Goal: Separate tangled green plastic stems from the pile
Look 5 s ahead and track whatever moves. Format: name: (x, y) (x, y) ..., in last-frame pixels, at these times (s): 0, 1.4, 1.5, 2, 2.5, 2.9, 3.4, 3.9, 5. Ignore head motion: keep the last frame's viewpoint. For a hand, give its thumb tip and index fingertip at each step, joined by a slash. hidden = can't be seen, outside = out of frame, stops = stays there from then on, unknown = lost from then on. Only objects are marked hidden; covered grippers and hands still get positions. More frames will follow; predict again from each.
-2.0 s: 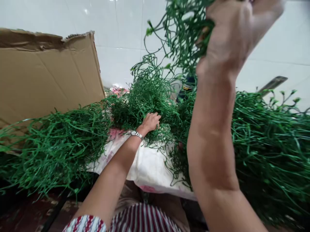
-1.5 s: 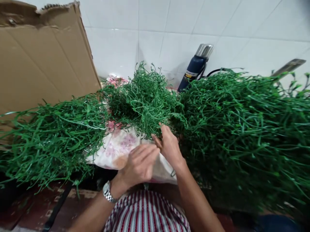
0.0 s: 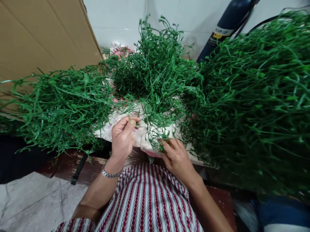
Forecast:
small tangle of green plastic stems: (156, 134) (153, 129) (155, 129) (155, 122) (148, 132) (139, 130) (154, 133) (156, 135) (154, 146)
left hand: (135, 119)/(138, 120) (146, 131)/(149, 138) (150, 130)/(153, 136) (150, 126)/(150, 112) (141, 125)/(147, 123) (130, 123)/(135, 118) (147, 136)/(154, 135) (150, 136)/(155, 137) (152, 144)/(155, 144)
right hand: (162, 151)/(159, 141) (156, 136)/(154, 131) (158, 134)/(159, 129) (172, 126)/(169, 124) (156, 137)/(156, 124) (173, 132)/(172, 123) (161, 140)/(161, 134) (163, 137)/(163, 131) (158, 144)/(155, 143)

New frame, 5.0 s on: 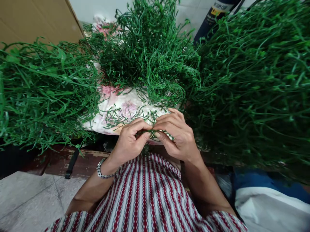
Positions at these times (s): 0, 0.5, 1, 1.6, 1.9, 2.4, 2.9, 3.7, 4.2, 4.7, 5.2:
small tangle of green plastic stems: (151, 135) (151, 137) (155, 138) (151, 146) (153, 151) (142, 151) (149, 141) (154, 146) (155, 148) (154, 165) (148, 150)
handful of short green plastic sprigs: hidden hidden hidden hidden hidden (167, 136) (161, 140) (163, 144) (165, 141) (167, 138) (168, 135)
left hand: (149, 133)/(152, 133) (149, 130)/(151, 137) (150, 136)/(155, 140) (153, 141)/(153, 149) (152, 147)/(152, 157) (153, 143)/(154, 145) (147, 138)/(151, 137) (151, 141)/(155, 147) (151, 145)/(150, 151) (155, 164)/(149, 169) (152, 141)/(154, 145)
right hand: (156, 132)/(153, 132) (150, 137)/(150, 127) (157, 137)/(154, 132) (159, 141)/(158, 140) (157, 151)/(167, 156) (167, 145)/(157, 143) (152, 141)/(151, 139) (153, 148)/(158, 145) (154, 149)/(160, 152) (155, 165)/(162, 169) (162, 136)/(157, 140)

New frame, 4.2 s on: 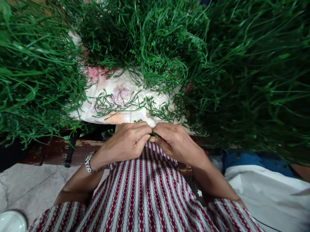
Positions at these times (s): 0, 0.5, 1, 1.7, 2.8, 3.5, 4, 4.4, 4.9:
small tangle of green plastic stems: (151, 137) (150, 155) (143, 140) (139, 145) (128, 132) (139, 128) (135, 129) (142, 133) (140, 152)
handful of short green plastic sprigs: (163, 128) (164, 125) (166, 122) (155, 136) (159, 123) (154, 121) (155, 122) (155, 129) (153, 140)
left hand: (147, 134)/(146, 140) (151, 154)/(144, 159) (148, 129)/(150, 133) (144, 131)/(146, 135) (136, 111)/(143, 118) (134, 120)/(135, 124) (138, 121)/(135, 122) (142, 132)/(140, 132) (141, 144)/(137, 152)
right hand: (150, 138)/(158, 141) (152, 156)/(159, 158) (159, 123)/(154, 128) (147, 143)/(147, 145) (151, 124)/(147, 123) (142, 121)/(141, 121) (140, 128)/(139, 122) (142, 133)/(143, 131) (144, 148)/(149, 150)

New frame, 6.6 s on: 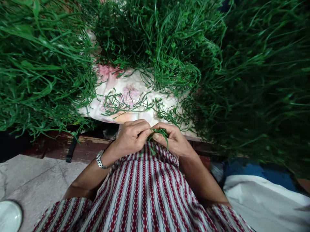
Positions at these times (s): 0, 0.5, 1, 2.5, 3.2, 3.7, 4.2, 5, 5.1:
small tangle of green plastic stems: (153, 137) (151, 156) (144, 143) (140, 138) (137, 145) (134, 140) (137, 134) stops
handful of short green plastic sprigs: (162, 133) (161, 146) (172, 134) (156, 138) (162, 140) (164, 141) (159, 132) (157, 132) (155, 133)
left hand: (150, 129)/(148, 136) (154, 150)/(147, 155) (149, 132)/(145, 136) (152, 137)/(139, 142) (153, 144)/(145, 153) (147, 133)/(145, 145) (149, 126)/(153, 125) (147, 128)/(147, 128) (145, 127)/(146, 129)
right hand: (152, 136)/(153, 137) (154, 157)/(157, 156) (164, 136)/(162, 140) (152, 138)/(152, 138) (154, 147)/(154, 148) (159, 147)/(155, 150) (151, 131)/(146, 129) (148, 135)/(146, 137) (148, 136)/(146, 138)

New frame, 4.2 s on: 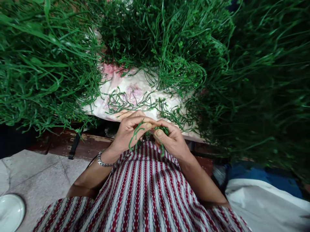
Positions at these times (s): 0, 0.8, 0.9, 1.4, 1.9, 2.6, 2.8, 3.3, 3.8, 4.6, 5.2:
small tangle of green plastic stems: (140, 133) (143, 133) (141, 132) (138, 126) (120, 111) (139, 122) (136, 123) (134, 137) (134, 137) (138, 136) (140, 133)
handful of short green plastic sprigs: (163, 131) (160, 132) (159, 133) (155, 141) (160, 134) (154, 134) (145, 139) (167, 134) (203, 137) (156, 147) (160, 138)
left hand: (153, 125)/(157, 124) (151, 127)/(151, 127) (150, 126)/(150, 129) (148, 117)/(142, 125) (129, 104)/(129, 118) (145, 130)/(144, 129) (141, 120)/(140, 121) (137, 124)/(136, 126) (139, 127)/(136, 132) (148, 142)/(144, 149) (148, 137)/(148, 142)
right hand: (154, 131)/(149, 129) (152, 134)/(149, 136) (152, 135)/(150, 138) (149, 142)/(150, 145) (151, 136)/(148, 128) (147, 131)/(149, 136) (139, 137)/(142, 139) (158, 130)/(158, 134) (178, 128)/(176, 120) (151, 145)/(153, 145) (149, 142)/(153, 141)

